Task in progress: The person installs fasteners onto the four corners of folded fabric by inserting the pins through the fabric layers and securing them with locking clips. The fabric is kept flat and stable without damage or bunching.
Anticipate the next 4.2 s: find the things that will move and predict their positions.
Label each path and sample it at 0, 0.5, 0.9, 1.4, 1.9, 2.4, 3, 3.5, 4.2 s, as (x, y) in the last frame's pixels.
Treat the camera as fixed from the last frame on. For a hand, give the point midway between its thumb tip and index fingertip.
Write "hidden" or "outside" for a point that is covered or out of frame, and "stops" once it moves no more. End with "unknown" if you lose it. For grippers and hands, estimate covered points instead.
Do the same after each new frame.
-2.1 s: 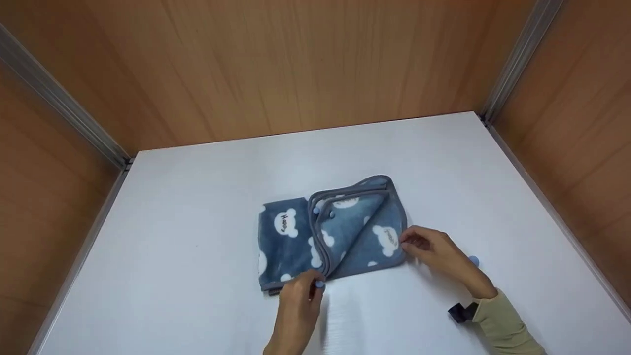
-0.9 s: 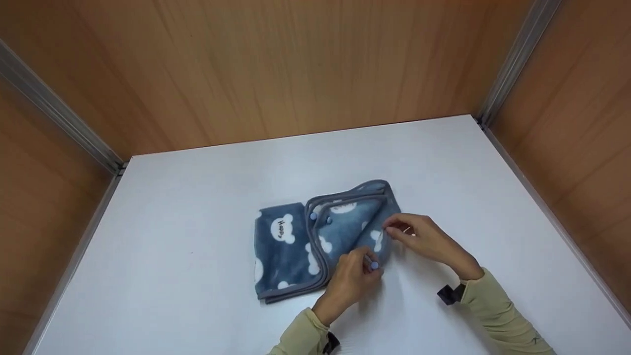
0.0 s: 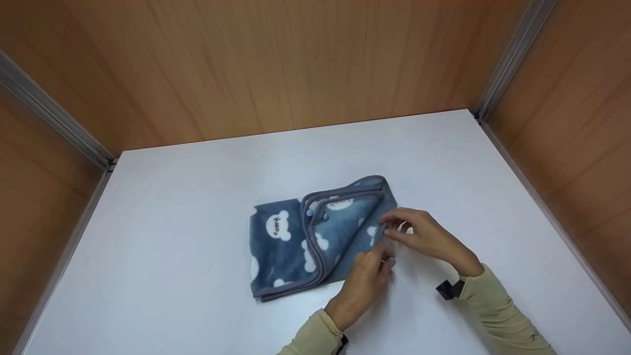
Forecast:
round blue locking clip: (468, 265) (468, 265) (468, 265) (468, 265) (468, 265) (468, 265) (468, 265) (456, 253) (440, 236)
left hand: (389, 259) (386, 249) (381, 246) (378, 242) (376, 238) (373, 237) (373, 239) (374, 240) (376, 245)
right hand: (378, 229) (380, 227) (380, 228) (381, 234) (382, 236) (386, 236) (427, 248) (453, 265) (432, 241)

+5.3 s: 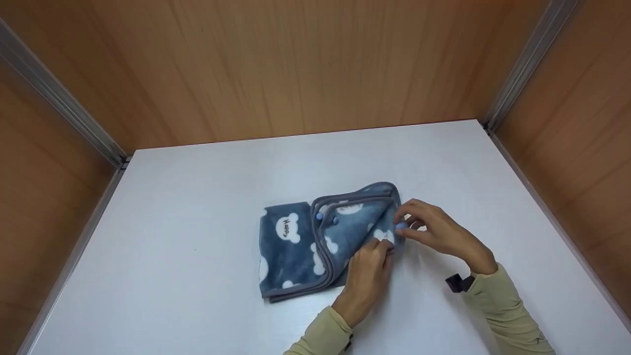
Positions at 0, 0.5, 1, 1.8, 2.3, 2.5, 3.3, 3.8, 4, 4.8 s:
round blue locking clip: (401, 227) (392, 226) (386, 230) hidden hidden hidden hidden (402, 258) stops
left hand: (387, 251) (387, 251) (386, 250) (384, 249) (381, 242) (380, 241) (397, 259) (401, 285) (403, 286) (328, 208)
right hand: (393, 230) (386, 230) (381, 230) (378, 235) (379, 235) (379, 233) (402, 254) (413, 267) (412, 269) (369, 209)

